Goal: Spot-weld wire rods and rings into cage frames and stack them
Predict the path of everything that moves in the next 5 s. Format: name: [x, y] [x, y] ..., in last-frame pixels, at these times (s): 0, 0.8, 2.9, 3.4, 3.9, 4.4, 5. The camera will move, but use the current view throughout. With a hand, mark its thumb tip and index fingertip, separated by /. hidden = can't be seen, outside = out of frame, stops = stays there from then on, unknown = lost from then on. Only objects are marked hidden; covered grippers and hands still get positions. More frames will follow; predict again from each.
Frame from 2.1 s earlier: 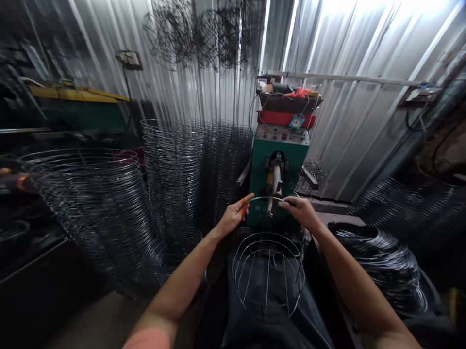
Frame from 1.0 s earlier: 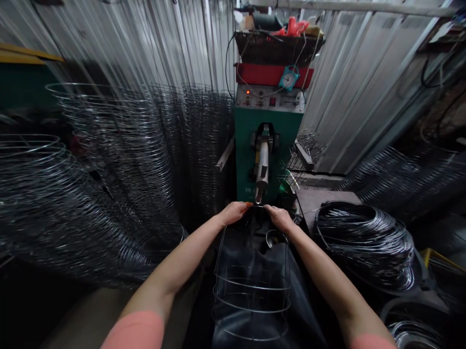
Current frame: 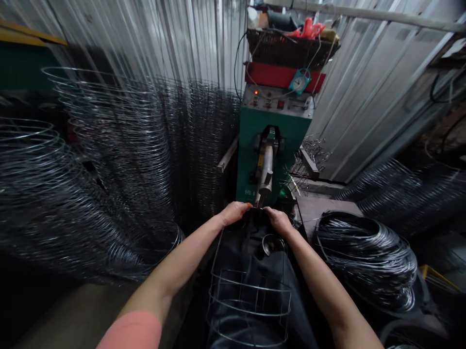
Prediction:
round wire cage frame: [250, 283] [252, 282] [233, 276] [233, 263] [238, 259] [236, 271] [236, 270]
short metal wire piece: hidden hidden hidden hidden [386, 335] [271, 247] [266, 251]

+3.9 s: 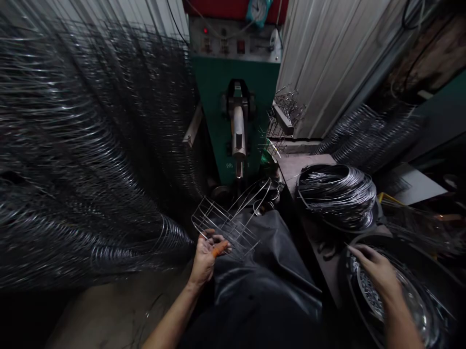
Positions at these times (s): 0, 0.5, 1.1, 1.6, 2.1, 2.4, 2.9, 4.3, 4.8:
round wire cage frame: [226, 227] [226, 237] [225, 236] [227, 223] [221, 212] [220, 208] [218, 208] [229, 233] [229, 230]
short metal wire piece: [351, 248] [255, 209] [251, 213] [251, 197] [245, 187] [243, 181] hidden hidden hidden
left hand: [225, 243]/[212, 233] [220, 249]/[210, 239] [250, 224]/[241, 207] [248, 204]/[240, 201] [243, 193]/[236, 191] [241, 187]/[234, 186] [239, 187]/[233, 186] [221, 266]/[223, 252] unknown
right hand: [336, 240]/[335, 241] [256, 207]/[257, 214] [252, 208]/[252, 216] [251, 194]/[251, 202] [246, 184]/[244, 190] [244, 179]/[242, 185] [242, 210]/[236, 209] [242, 218]/[236, 227] [386, 284]/[385, 277]

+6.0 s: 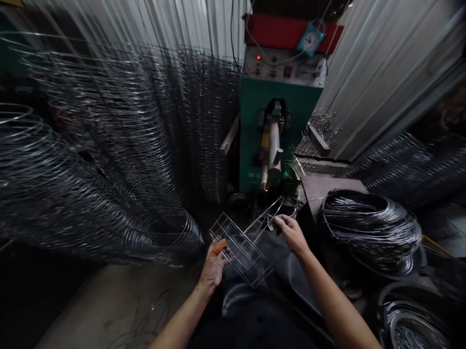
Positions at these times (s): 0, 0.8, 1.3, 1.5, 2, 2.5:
round wire cage frame: [242, 247] [245, 248] [247, 239] [247, 232] [248, 226] [243, 223]
short metal wire piece: [275, 218] [274, 221] [275, 206] [273, 201] [270, 194] hidden
left hand: [222, 244]/[221, 238] [271, 231]/[263, 215] [271, 214]/[264, 209] [270, 209]/[263, 205] [268, 198]/[263, 198] [266, 197]/[259, 197]
right hand: [275, 217]/[273, 224] [276, 218]/[274, 224] [276, 204]/[274, 211] [275, 200]/[272, 206] [272, 189]/[270, 196] [269, 230]/[263, 231]

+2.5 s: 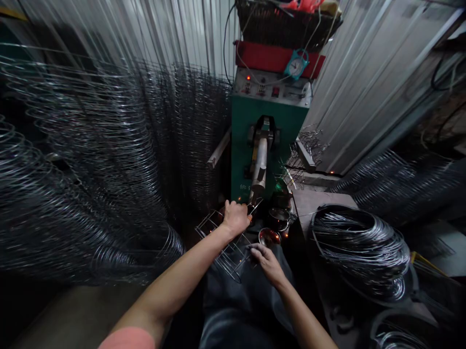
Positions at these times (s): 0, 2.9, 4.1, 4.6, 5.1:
round wire cage frame: hidden hidden [145, 247] [194, 241] [239, 271]
thin wire ring: hidden hidden hidden [283, 216] [247, 272]
left hand: [252, 214]/[245, 213] [203, 290]/[209, 268] [136, 239]/[142, 240] [135, 231]/[141, 227] [197, 243]/[200, 236]
right hand: [252, 251]/[246, 251] [319, 244]/[316, 238] unknown

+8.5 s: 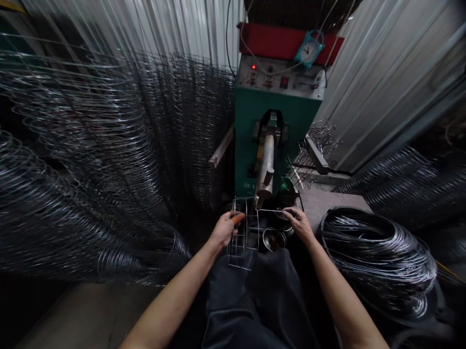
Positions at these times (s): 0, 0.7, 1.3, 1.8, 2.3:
round wire cage frame: [243, 233] [244, 240] [251, 239] [255, 236] [255, 236]
left hand: [247, 216]/[242, 215] [247, 217]/[243, 217] [235, 230]/[232, 218] [225, 240]/[221, 229] [294, 259]/[286, 220]
right hand: [283, 212]/[282, 213] [284, 213]/[282, 214] [349, 222]/[350, 217] unknown

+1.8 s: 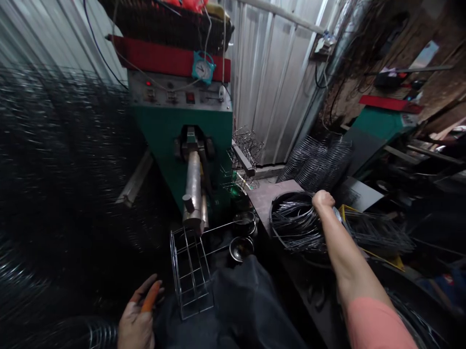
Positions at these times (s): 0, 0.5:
left hand: [161, 292]/[155, 279] [226, 279]/[212, 239]

